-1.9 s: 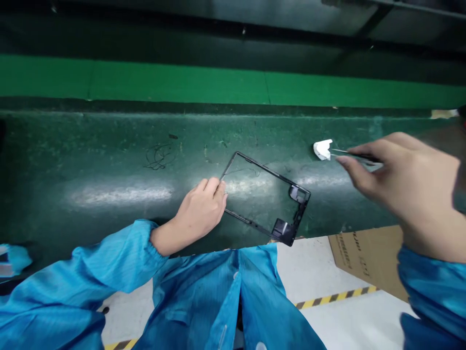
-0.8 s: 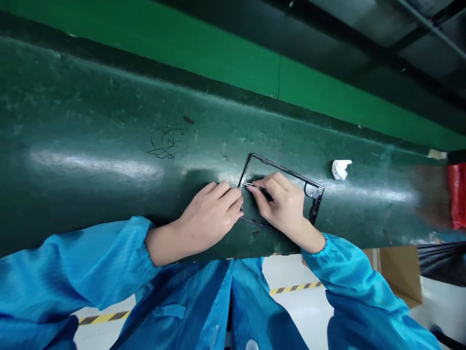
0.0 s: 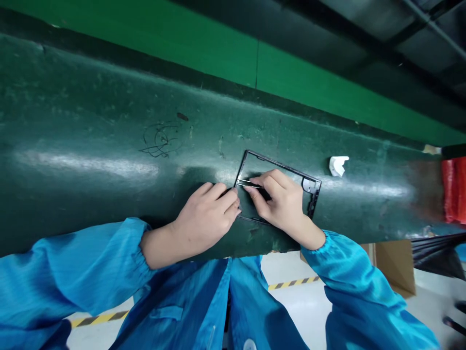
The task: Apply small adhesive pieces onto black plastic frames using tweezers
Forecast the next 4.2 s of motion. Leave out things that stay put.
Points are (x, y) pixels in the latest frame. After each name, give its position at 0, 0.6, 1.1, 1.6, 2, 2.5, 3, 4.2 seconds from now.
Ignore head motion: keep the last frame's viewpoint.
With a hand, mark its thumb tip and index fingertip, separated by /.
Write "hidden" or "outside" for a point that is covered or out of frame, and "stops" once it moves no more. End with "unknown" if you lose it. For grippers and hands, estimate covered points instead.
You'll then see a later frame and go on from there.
black rectangular plastic frame: (277, 192) (275, 192) (274, 194) (277, 196) (278, 198) (283, 210) (274, 185) (275, 174)
metal tweezers: (253, 184) (255, 172) (290, 126) (346, 79) (421, 54) (315, 114) (297, 111) (248, 186)
thin peel-off adhesive strip: hidden hidden (264, 139) (316, 89) (347, 87) (275, 129) (259, 143) hidden
left hand: (239, 207)/(237, 201) (240, 208)/(237, 203) (239, 208)/(235, 205) (236, 209)/(235, 206) (236, 210)/(235, 207) (232, 203)/(253, 201) (247, 214)/(252, 206) (237, 223)/(244, 211)
right hand: (249, 188)/(251, 185) (255, 174)/(256, 177) (285, 122)/(290, 132) (341, 70)/(344, 88) (410, 53)/(409, 67) (312, 109)/(309, 125) (292, 115)/(293, 130) (245, 188)/(246, 184)

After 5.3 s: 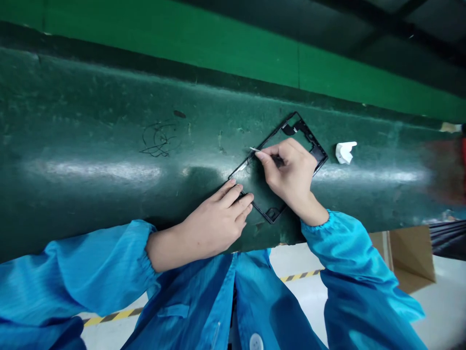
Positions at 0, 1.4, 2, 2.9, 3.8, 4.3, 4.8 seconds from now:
black rectangular plastic frame: (278, 167) (288, 179) (279, 203) (279, 190) stops
metal tweezers: (264, 154) (292, 154) (279, 159) (279, 180) (370, 138) (448, 153) (280, 195)
thin peel-off adhesive strip: (245, 162) (268, 153) (256, 167) (263, 177) hidden hidden hidden
left hand: (247, 224)/(250, 206) (239, 182)/(248, 167) (241, 211)/(246, 206) (247, 227)/(246, 210) stops
right hand: (261, 152)/(264, 157) (283, 158)/(283, 157) (270, 161)/(273, 164) (280, 183)/(282, 180) (357, 138)/(363, 139) (448, 161)/(433, 150) (282, 200)/(282, 193)

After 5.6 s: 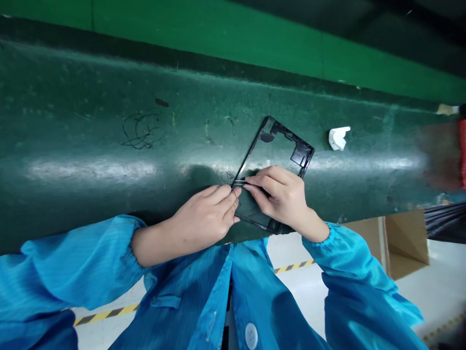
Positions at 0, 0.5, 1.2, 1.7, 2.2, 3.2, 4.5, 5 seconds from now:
black rectangular plastic frame: (271, 176) (271, 174) (269, 170) (273, 172) (271, 176) (270, 178) (269, 186) (267, 219)
metal tweezers: (249, 183) (248, 182) (272, 145) (324, 64) (346, 39) (274, 141) (338, 62) (371, 8)
thin peel-off adhesive strip: (229, 175) (232, 178) (250, 158) (294, 88) (328, 39) (254, 148) (301, 84) (287, 85)
left hand: (238, 216)/(238, 200) (238, 215)/(239, 199) (241, 212)/(239, 202) (241, 214)/(238, 203) (242, 218)/(238, 208) (242, 189)/(245, 176) (245, 199)/(245, 181) (246, 217)/(250, 208)
right hand: (249, 188)/(247, 183) (250, 183)/(249, 184) (273, 145)/(272, 151) (321, 70)/(323, 75) (345, 45)/(340, 49) (269, 146)/(271, 142) (329, 61)/(334, 72) (368, 3)/(357, 34)

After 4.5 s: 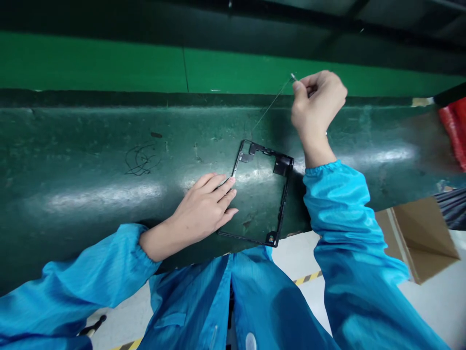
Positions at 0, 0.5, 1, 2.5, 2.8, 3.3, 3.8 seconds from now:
black rectangular plastic frame: (257, 193) (259, 226) (261, 219) (254, 205) stops
metal tweezers: (299, 83) (308, 47) (248, 98) (226, 167) (225, 168) (232, 163) (227, 169)
thin peel-off adhesive strip: (272, 103) (257, 107) (235, 113) (208, 161) (211, 162) (218, 157) (214, 163)
left hand: (236, 208)/(235, 192) (239, 225)/(242, 217) (224, 212)/(237, 206) (232, 212)/(230, 202) stops
right hand: (291, 83)/(297, 90) (304, 45)/(304, 64) (240, 97)/(251, 105) (226, 171)/(225, 167) (225, 167)/(226, 169) (231, 164)/(232, 164) (224, 171)/(226, 170)

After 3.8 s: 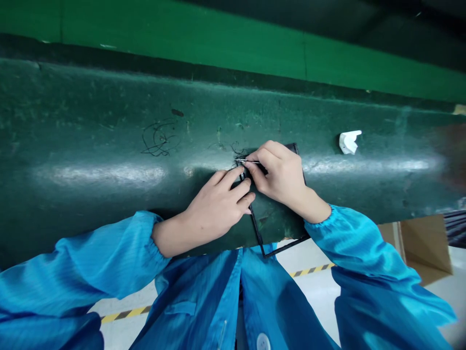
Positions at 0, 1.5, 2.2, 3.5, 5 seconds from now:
black rectangular plastic frame: (275, 200) (276, 201) (275, 200) (279, 203) (281, 191)
metal tweezers: (251, 161) (255, 161) (258, 156) (263, 155) (248, 156)
thin peel-off adhesive strip: (238, 153) (248, 150) (251, 151) (206, 142) (158, 131)
left hand: (249, 210)/(250, 194) (249, 209)/(251, 195) (249, 209)/(251, 195) (202, 141)/(203, 142) (249, 190)/(242, 171)
right hand: (248, 163)/(249, 162) (251, 164)/(251, 162) (261, 155)/(262, 161) (259, 159)/(262, 158) (255, 161)/(254, 161)

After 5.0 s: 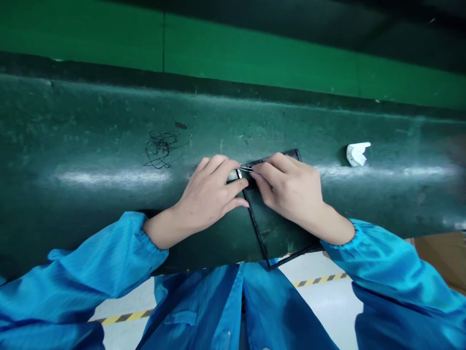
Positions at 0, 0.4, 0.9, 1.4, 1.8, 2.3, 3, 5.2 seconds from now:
black rectangular plastic frame: (282, 207) (279, 201) (271, 170) (277, 166) (273, 165) (270, 166) (271, 166) (291, 176)
metal tweezers: (249, 168) (241, 176) (236, 184) (234, 180) (238, 182) (238, 185) (237, 189) (245, 192)
left hand: (250, 204)/(243, 183) (249, 212)/(250, 204) (249, 224)/(254, 214) (249, 233)/(256, 209) (250, 232)/(256, 212) (233, 195)/(239, 165) (237, 196)/(238, 164) (233, 203)/(240, 181)
right hand: (256, 174)/(256, 173) (249, 178)/(249, 180) (241, 186)/(240, 187) (240, 184)/(239, 184) (241, 187)/(241, 184) (244, 191)/(240, 185) (244, 193)/(240, 186) (253, 201)/(245, 195)

